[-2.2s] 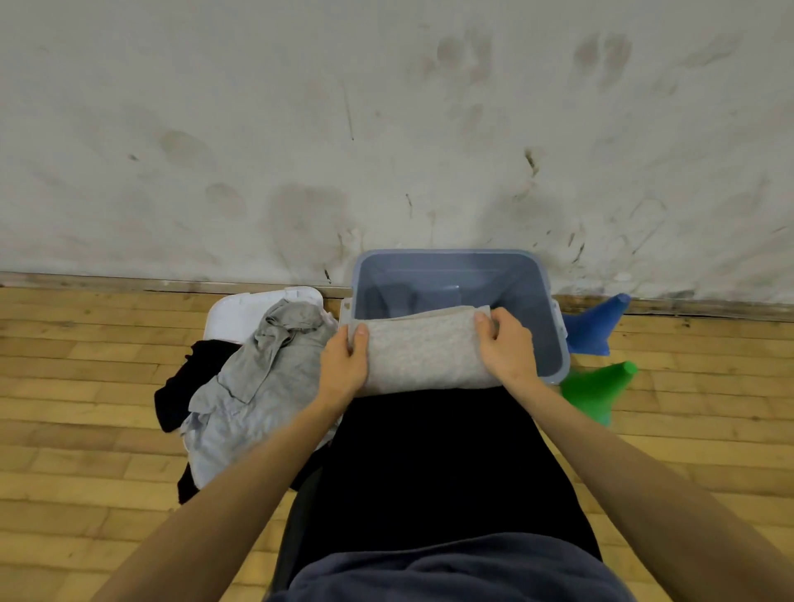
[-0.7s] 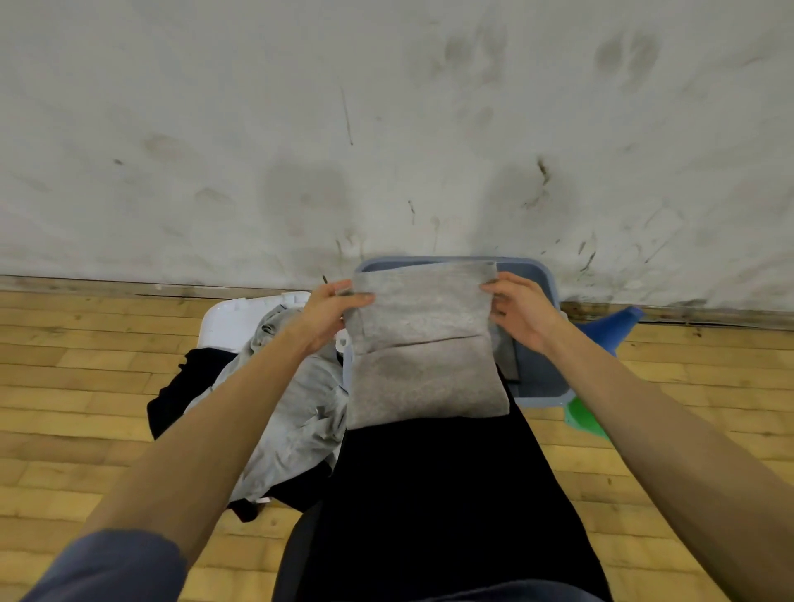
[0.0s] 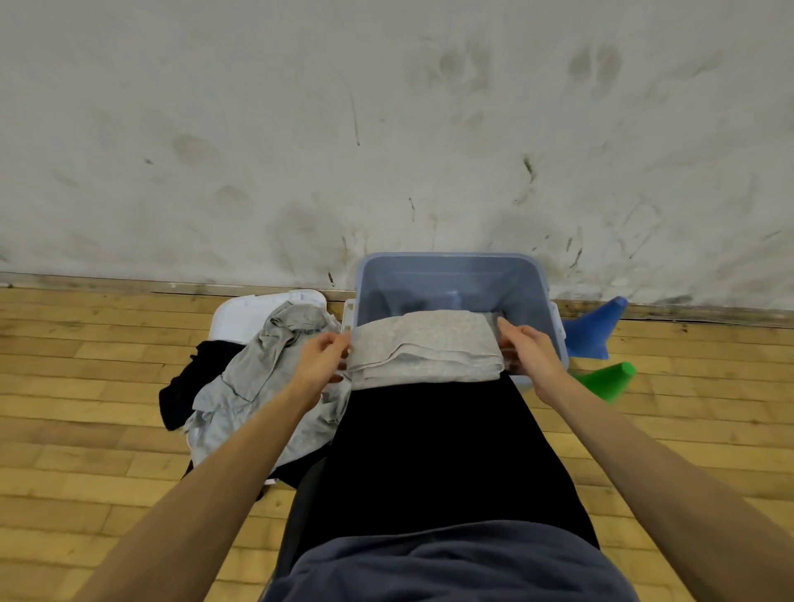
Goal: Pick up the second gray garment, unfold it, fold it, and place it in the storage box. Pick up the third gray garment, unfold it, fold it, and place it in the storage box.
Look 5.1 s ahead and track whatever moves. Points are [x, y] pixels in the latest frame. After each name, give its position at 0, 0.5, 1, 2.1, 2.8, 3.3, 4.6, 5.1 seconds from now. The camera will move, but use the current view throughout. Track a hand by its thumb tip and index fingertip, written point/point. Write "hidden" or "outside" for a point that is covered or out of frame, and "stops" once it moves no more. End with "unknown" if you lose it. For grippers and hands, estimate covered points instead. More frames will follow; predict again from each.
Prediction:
gray garment: [424, 348] [425, 347] [451, 273] [490, 305] [492, 340] [489, 334] stops
gray garment: [275, 346] [275, 346] [275, 346] [275, 346] [275, 346] [275, 346] [275, 346] [270, 291]
left hand: [350, 332]/[355, 351] [385, 331]/[377, 306] [452, 273]/[453, 275] [479, 278]/[478, 276] [478, 314]/[480, 317] [462, 315]/[464, 317] [264, 358]/[265, 355] [270, 355]/[270, 358]
right hand: [497, 323]/[497, 342] [468, 330]/[479, 341] [487, 249]/[490, 244] [498, 333]/[502, 334] [496, 363]/[497, 368] [490, 360]/[487, 365] [292, 340]/[289, 337] [288, 355]/[279, 350]

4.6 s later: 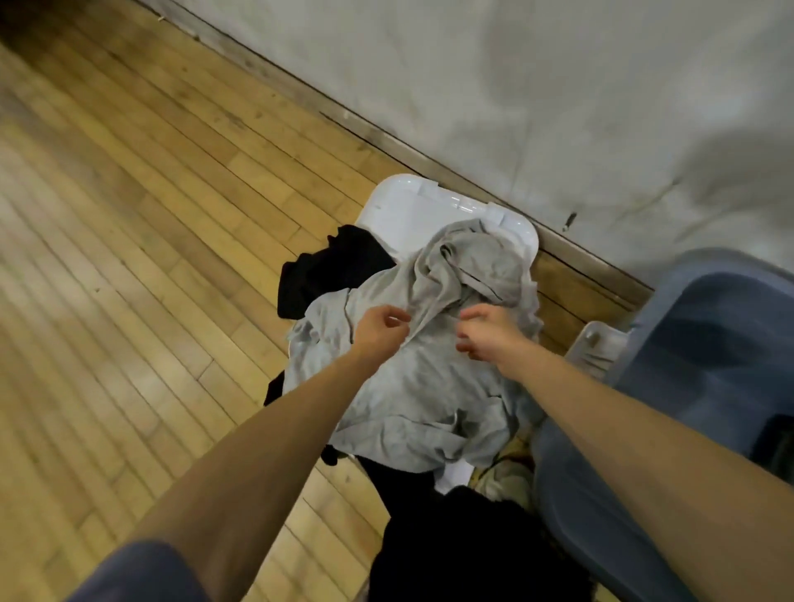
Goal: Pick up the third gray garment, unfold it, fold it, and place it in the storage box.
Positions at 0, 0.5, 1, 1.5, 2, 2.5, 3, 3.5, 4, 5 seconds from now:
gray garment: [453, 276] [454, 280] [427, 267] [473, 223] outside hidden hidden hidden hidden hidden
left hand: [404, 330]/[408, 324] [416, 319]/[414, 320] [397, 228]/[394, 234] unknown
right hand: [458, 330]/[455, 318] [441, 329]/[431, 309] [447, 256]/[465, 259] unknown

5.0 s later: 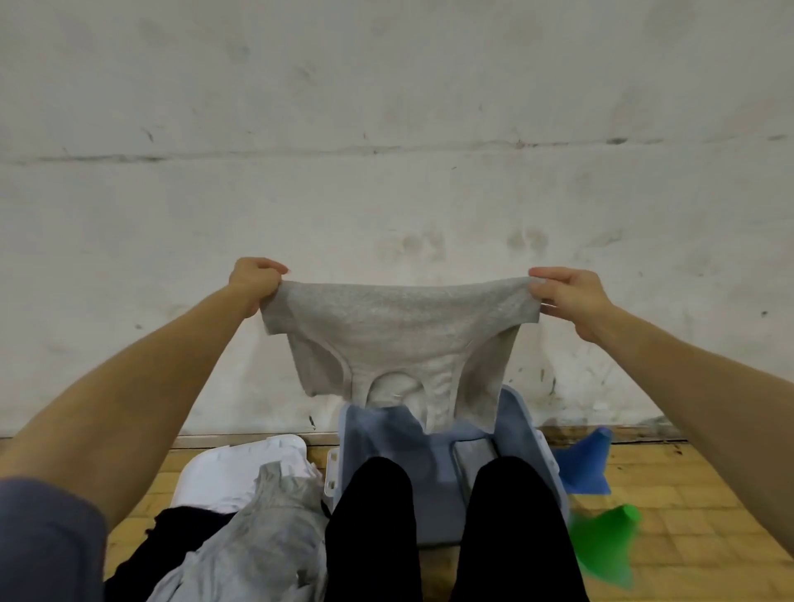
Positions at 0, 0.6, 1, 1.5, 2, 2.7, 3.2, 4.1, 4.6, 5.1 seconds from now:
gray garment: [403, 341] [400, 343] [403, 345] [386, 344] [399, 337] [405, 377] [406, 414] [396, 389] [415, 363] [411, 369]
left hand: [269, 281]/[289, 273] [271, 266]/[293, 253] [281, 288]/[295, 280] [269, 288]/[267, 296] [281, 288]/[297, 297] [382, 329]/[391, 340] [388, 329]/[404, 349] [365, 347]/[365, 332] [373, 322]/[374, 334] [359, 313]/[371, 326]
right hand: [531, 289]/[530, 275] [524, 312]/[525, 303] [535, 290]/[530, 280] [519, 287]/[517, 293] [505, 278]/[500, 288] [426, 315]/[427, 329] [411, 344]/[399, 345] [439, 350]/[448, 357] [453, 300]/[463, 316] [456, 309]/[460, 329]

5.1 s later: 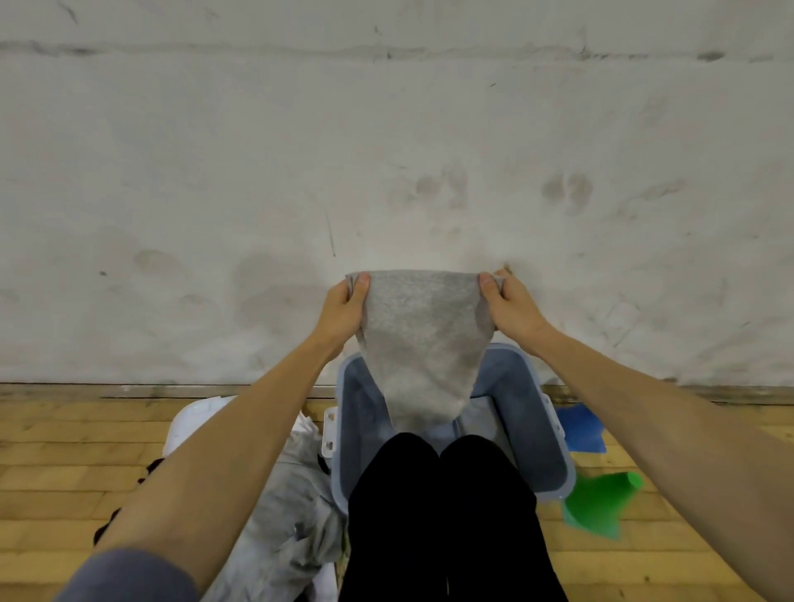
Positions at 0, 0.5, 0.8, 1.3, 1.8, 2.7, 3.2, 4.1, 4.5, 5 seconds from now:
gray garment: [424, 341] [437, 395] [446, 479] [445, 501] [440, 491] [440, 461] [449, 508] [445, 488] [472, 402] [488, 365]
left hand: [364, 273]/[377, 288] [367, 341]/[386, 353] [377, 453]/[393, 468] [379, 476]/[385, 507] [377, 424]/[371, 444] [386, 409]/[391, 401] [365, 551]/[378, 547] [509, 564]/[492, 470] [468, 366]/[469, 360] [473, 331]/[485, 336]
right hand: [482, 272]/[485, 296] [508, 343]/[512, 370] [511, 452]/[536, 489] [516, 475]/[530, 516] [488, 422]/[489, 453] [495, 408]/[497, 404] [524, 537]/[514, 533] [510, 485]/[514, 487] [534, 398]/[521, 402] [515, 401]/[516, 394]

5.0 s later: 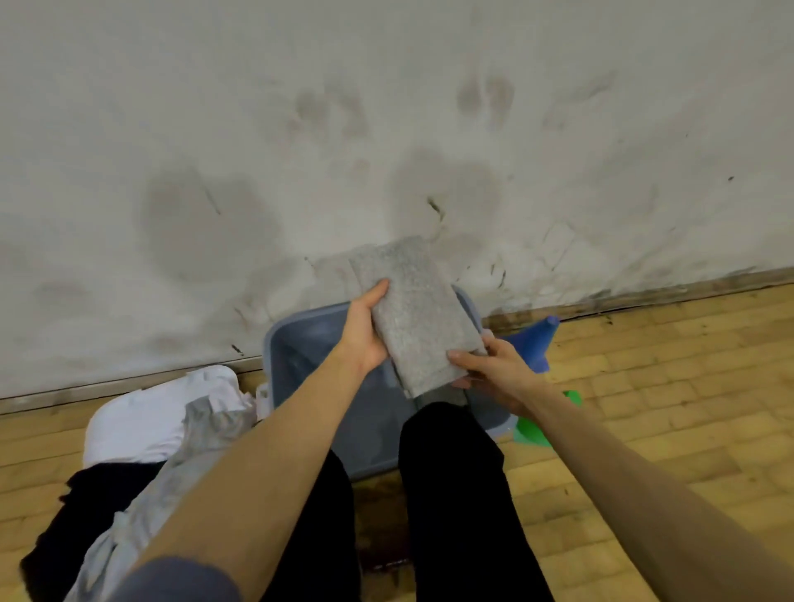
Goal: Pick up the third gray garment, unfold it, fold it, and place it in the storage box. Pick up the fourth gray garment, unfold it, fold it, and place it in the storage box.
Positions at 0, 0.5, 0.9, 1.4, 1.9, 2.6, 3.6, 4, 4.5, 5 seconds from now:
gray garment: [418, 317] [425, 360] [437, 364] [439, 370] [434, 368] [427, 361] stops
gray garment: [167, 484] [167, 484] [167, 484] [167, 484] [167, 484] [167, 484] [167, 484] [206, 515] [215, 435] [206, 303]
left hand: [393, 284]/[409, 287] [412, 344]/[415, 344] [418, 349]/[425, 346] [423, 350]/[429, 348] [403, 346]/[405, 342] [315, 345]/[320, 342] [243, 536]/[244, 521] [216, 526]/[211, 534] [140, 463]/[117, 485] [52, 275]/[24, 316]
right hand: [447, 354]/[449, 346] [446, 387]/[449, 381] [455, 388]/[463, 388] [458, 399]/[462, 402] [448, 396]/[445, 400] [354, 357]/[349, 357] [258, 521]/[243, 513] [234, 511]/[241, 500] [174, 397]/[165, 400] [156, 213]/[151, 221]

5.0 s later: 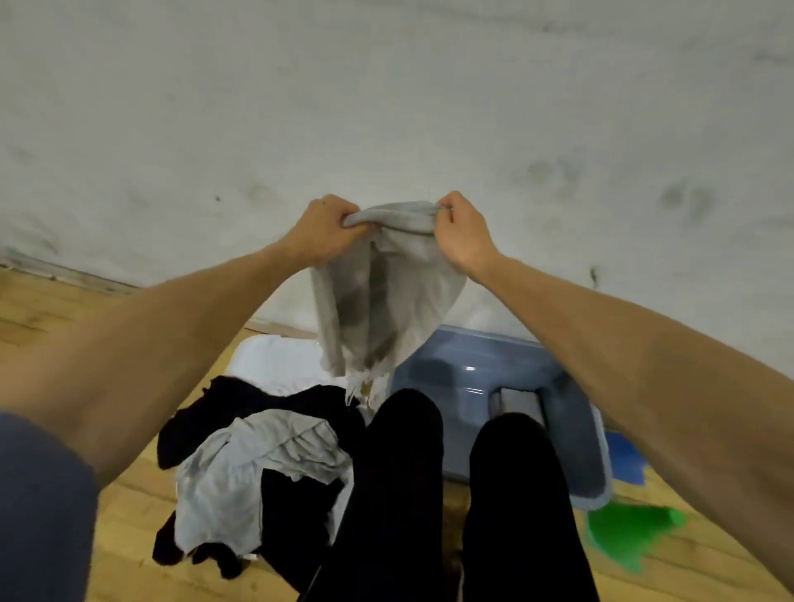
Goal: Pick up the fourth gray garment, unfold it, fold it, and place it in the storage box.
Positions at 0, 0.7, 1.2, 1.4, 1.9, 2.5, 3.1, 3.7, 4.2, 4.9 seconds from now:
gray garment: [385, 285] [553, 184] [515, 261] [527, 277] [527, 260] [509, 264] [503, 267] [487, 284] [489, 289] [491, 289]
left hand: [372, 225]/[349, 242] [530, 186]/[515, 177] [490, 147]/[528, 214] [538, 187]/[514, 205] [418, 139]/[416, 167] [409, 118]/[397, 133] [393, 148]/[391, 152] [382, 172]/[374, 169] [385, 195]/[385, 189] [377, 187]/[393, 202]
right hand: [445, 209]/[435, 213] [585, 170]/[591, 164] [579, 198]/[567, 206] [605, 159]/[595, 169] [661, 196]/[665, 205] [688, 222]/[694, 222] [716, 240]/[705, 236] [681, 255]/[668, 243] [680, 279]/[674, 267] [675, 241]/[655, 253]

